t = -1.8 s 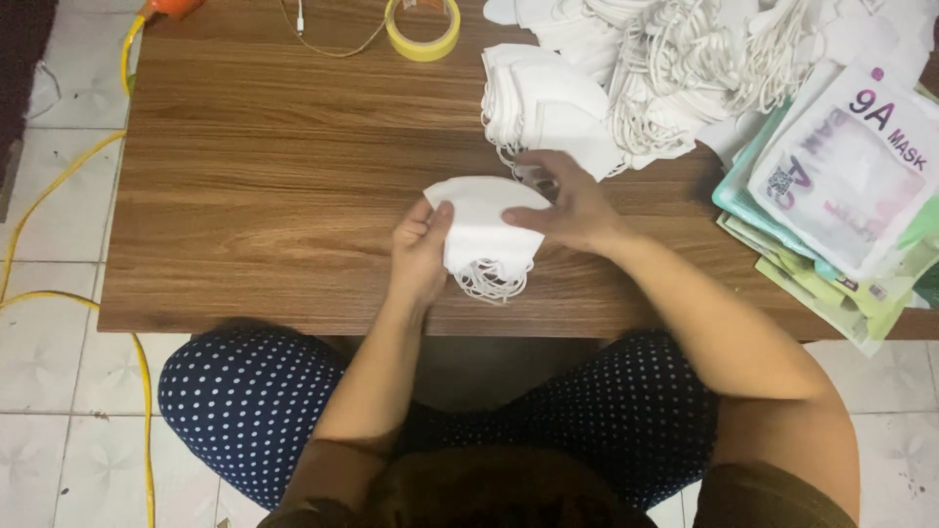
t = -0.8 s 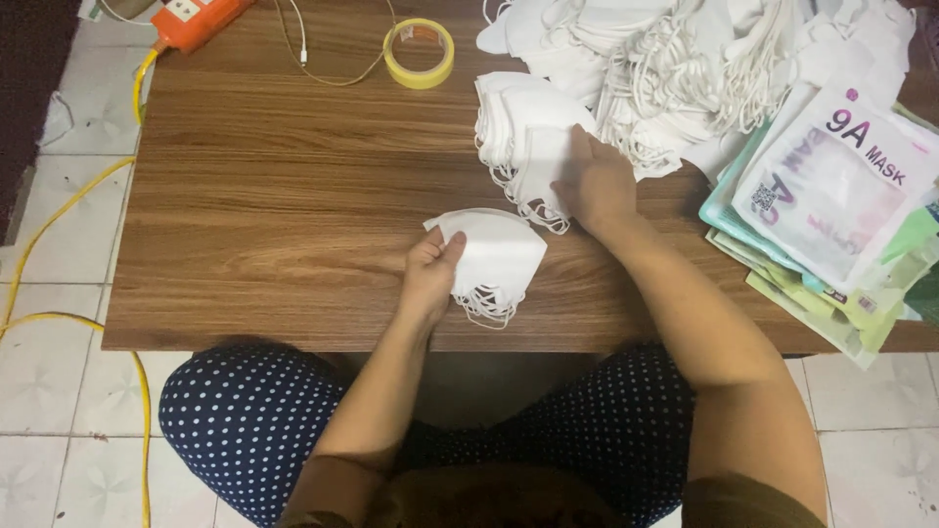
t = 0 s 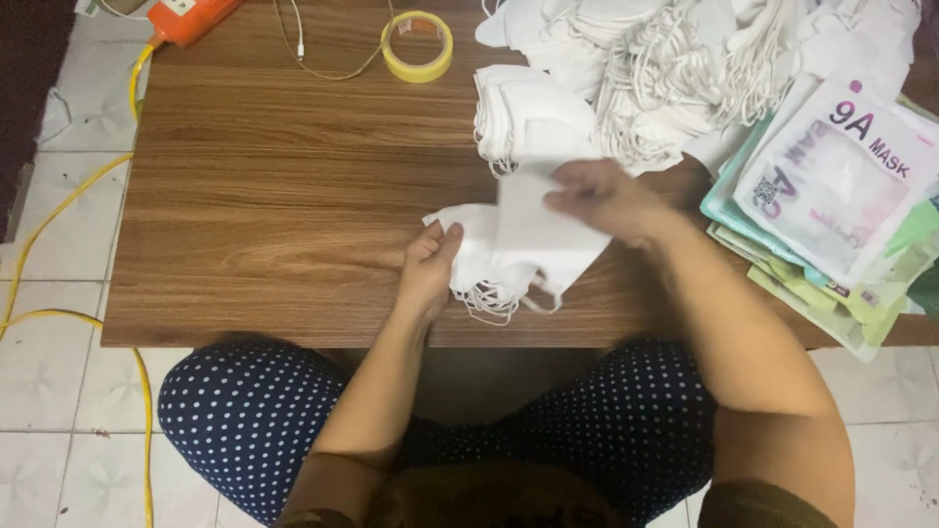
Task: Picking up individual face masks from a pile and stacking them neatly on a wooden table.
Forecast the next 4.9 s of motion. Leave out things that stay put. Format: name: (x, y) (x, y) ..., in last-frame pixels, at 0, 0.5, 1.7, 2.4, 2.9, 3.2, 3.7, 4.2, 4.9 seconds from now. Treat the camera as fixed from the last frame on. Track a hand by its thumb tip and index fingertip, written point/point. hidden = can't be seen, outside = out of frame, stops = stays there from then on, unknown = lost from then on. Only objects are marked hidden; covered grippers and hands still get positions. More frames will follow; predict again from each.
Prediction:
white folded face mask: (546, 229) (514, 253) hidden hidden hidden hidden hidden hidden hidden
white folded face mask: hidden (560, 154) (552, 168) (509, 239) hidden hidden hidden hidden hidden
white folded face mask: hidden hidden hidden (555, 150) (555, 150) (548, 160) (542, 165) (562, 162) (500, 238)
left hand: (456, 226)/(465, 219) (458, 224)/(476, 224) (448, 218)/(455, 208) (448, 218)/(458, 211) (464, 225)/(467, 216) (435, 219)/(443, 209) (443, 222)/(448, 211) stops
right hand: (541, 202)/(547, 184) (514, 222)/(515, 221) (589, 158)/(592, 151) (529, 208)/(528, 206) (518, 213)/(518, 211) (560, 176)/(583, 123) (571, 155)/(574, 143) (596, 135)/(593, 127) (517, 200)/(509, 200)

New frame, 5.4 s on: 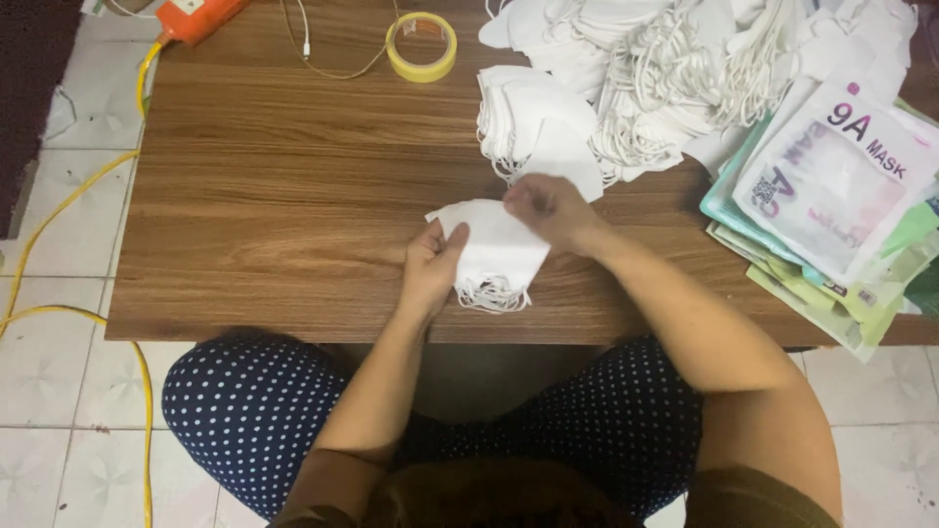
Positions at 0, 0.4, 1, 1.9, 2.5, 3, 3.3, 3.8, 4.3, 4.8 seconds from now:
stack of white face masks: (496, 249) (469, 234) (482, 238) (479, 234) (342, 213) (452, 237) (461, 246) (469, 231) (462, 214) (458, 221)
small bunch of white face masks: hidden hidden hidden hidden (470, 253) (550, 176) (553, 160) hidden hidden hidden
white folded face mask: hidden hidden hidden hidden hidden hidden hidden (553, 143) (540, 147) (475, 226)
left hand: (463, 224)/(467, 218) (430, 210)/(436, 208) (442, 218)/(449, 215) (443, 217)/(448, 213) (361, 203)/(370, 179) (418, 221)/(414, 204) (427, 235)/(398, 195) (453, 225)/(442, 203) (446, 203)/(447, 188) (441, 198)/(444, 196)
right hand: (511, 204)/(505, 200) (563, 192)/(590, 135) (586, 137)/(588, 131) (513, 202)/(515, 203) (478, 257)/(494, 216) (555, 180)/(581, 155) (563, 156)/(587, 107) (572, 147)/(582, 114) (564, 135)/(571, 130) (477, 206)/(484, 201)

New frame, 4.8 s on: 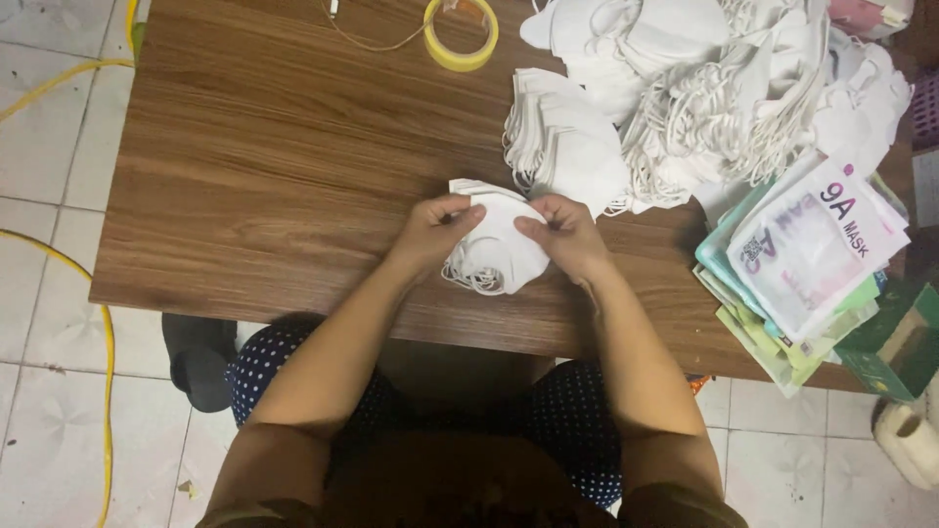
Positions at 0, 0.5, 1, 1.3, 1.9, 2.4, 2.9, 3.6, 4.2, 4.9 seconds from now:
stack of white face masks: (493, 235) (500, 243) (494, 242) (496, 234) (489, 229) (496, 239) (457, 177) (427, 167) (472, 211) (477, 216)
white folded face mask: (587, 166) (576, 174) (568, 181) (577, 180) (561, 247) (511, 242) hidden hidden hidden hidden
small bunch of white face masks: hidden hidden hidden hidden hidden hidden (488, 247) (513, 245) (568, 193) hidden
left hand: (482, 211)/(482, 207) (479, 214)/(480, 211) (475, 207)/(471, 206) (468, 201)/(479, 198) (457, 190)/(469, 188) (471, 203)/(483, 202) (406, 160)/(418, 155) (363, 135)/(378, 127) (442, 183)/(450, 180) (450, 187)/(462, 186)
right hand: (514, 223)/(520, 218) (574, 188)/(605, 148) (569, 192)/(598, 156) (579, 185)/(598, 178) (574, 211)/(579, 203) (520, 216)/(528, 213) (519, 195)/(522, 189) (521, 247)/(519, 205) (578, 183)/(595, 149) (584, 190)/(602, 156)

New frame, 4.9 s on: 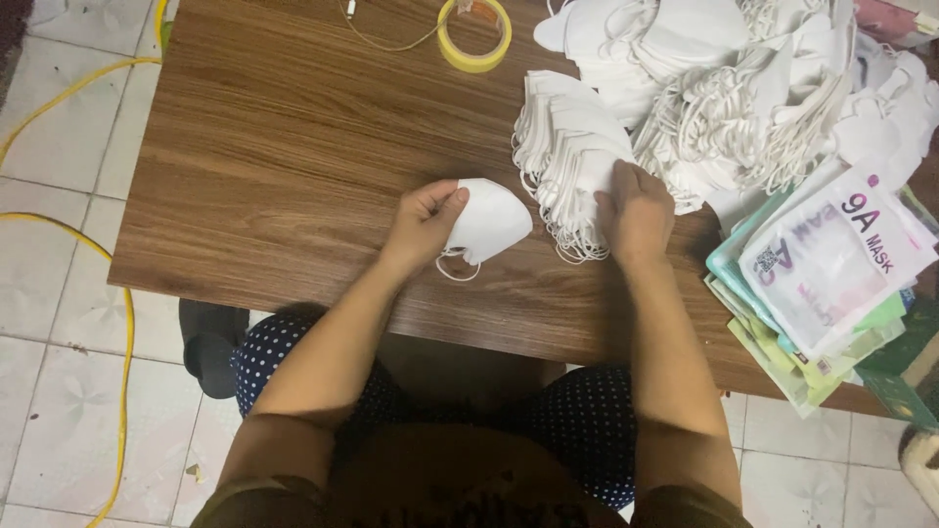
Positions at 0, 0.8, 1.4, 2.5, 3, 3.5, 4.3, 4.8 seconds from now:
stack of white face masks: (487, 221) (480, 216) (502, 246) (496, 233) (485, 228) (504, 249) (501, 246) (498, 240)
white folded face mask: (590, 198) (579, 211) (520, 256) hidden hidden hidden hidden hidden
white folded face mask: hidden hidden (614, 192) (591, 195) (566, 223) (520, 255) hidden hidden
white folded face mask: hidden hidden hidden hidden hidden (617, 194) (617, 194) (587, 197)
left hand: (462, 192)/(474, 191) (458, 194)/(469, 190) (482, 212)/(492, 210) (464, 198)/(473, 196) (467, 202)/(476, 197) (480, 211)/(492, 210) (473, 209)/(482, 206) (462, 203)/(471, 195)
right hand: (598, 198)/(617, 164) (593, 193)/(602, 185) (520, 224)/(526, 220) (593, 200)/(623, 160) (590, 198)/(588, 188) (522, 226)/(522, 224) (526, 229)/(527, 210) (594, 198)/(614, 167)

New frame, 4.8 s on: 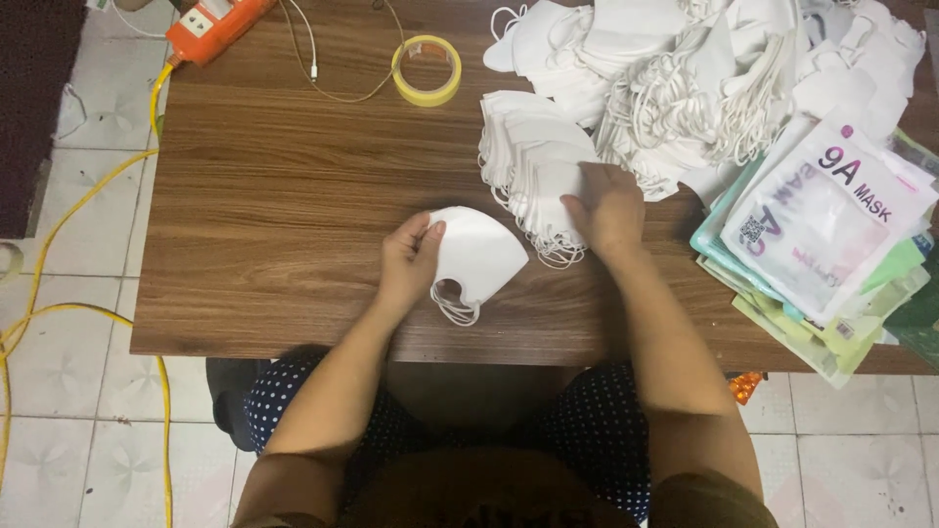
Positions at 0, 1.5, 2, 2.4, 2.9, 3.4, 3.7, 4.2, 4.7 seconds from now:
stack of white face masks: (477, 255) (486, 265) (476, 249) (478, 250) (463, 242) (481, 259) stops
white folded face mask: (559, 201) (497, 269) hidden hidden hidden hidden hidden hidden hidden
white folded face mask: hidden (574, 193) (554, 196) (557, 201) (547, 224) (497, 262) (495, 262) hidden hidden
left hand: (436, 227)/(444, 218) (458, 234)/(465, 226) (446, 225)/(454, 214) (445, 223)/(453, 215) (439, 219)/(446, 210) (455, 230)/(464, 222) (456, 230)/(466, 221) (467, 239)/(473, 220) (454, 231)/(461, 218)
right hand: (568, 201)/(583, 167) (493, 236)/(496, 232) (544, 194)/(545, 177) (568, 201)/(579, 171) (552, 198)/(562, 186) (500, 238)/(504, 230) (494, 240)/(499, 232) (492, 242)/(500, 222) (496, 233)/(499, 214)

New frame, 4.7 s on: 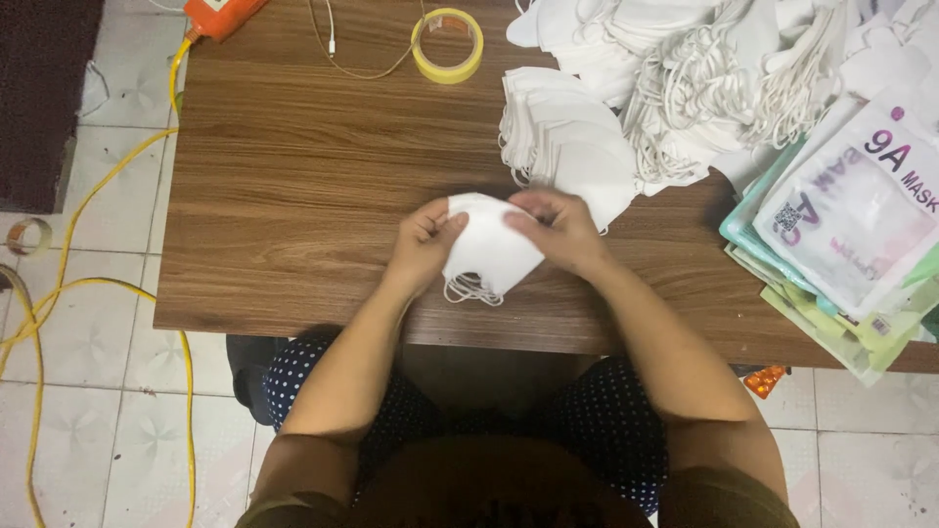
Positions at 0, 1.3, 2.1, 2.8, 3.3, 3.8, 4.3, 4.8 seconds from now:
white folded face mask: (596, 176) (503, 259) (503, 263) hidden hidden hidden hidden hidden
white folded face mask: hidden hidden hidden (583, 181) (575, 183) (573, 188) (583, 184) (507, 252)
left hand: (462, 217)/(470, 205) (465, 220)/(471, 208) (475, 226)/(483, 214) (467, 228)/(442, 169) (467, 228)/(478, 200) (462, 229)/(476, 204) (470, 227)/(474, 210) (478, 228)/(480, 222)
right hand: (506, 220)/(509, 201) (497, 242)/(504, 232) (494, 237)/(503, 228) (489, 248)/(506, 237) (586, 193)/(604, 162) (593, 185)/(609, 172) (624, 160)/(623, 153) (520, 220)/(518, 212)

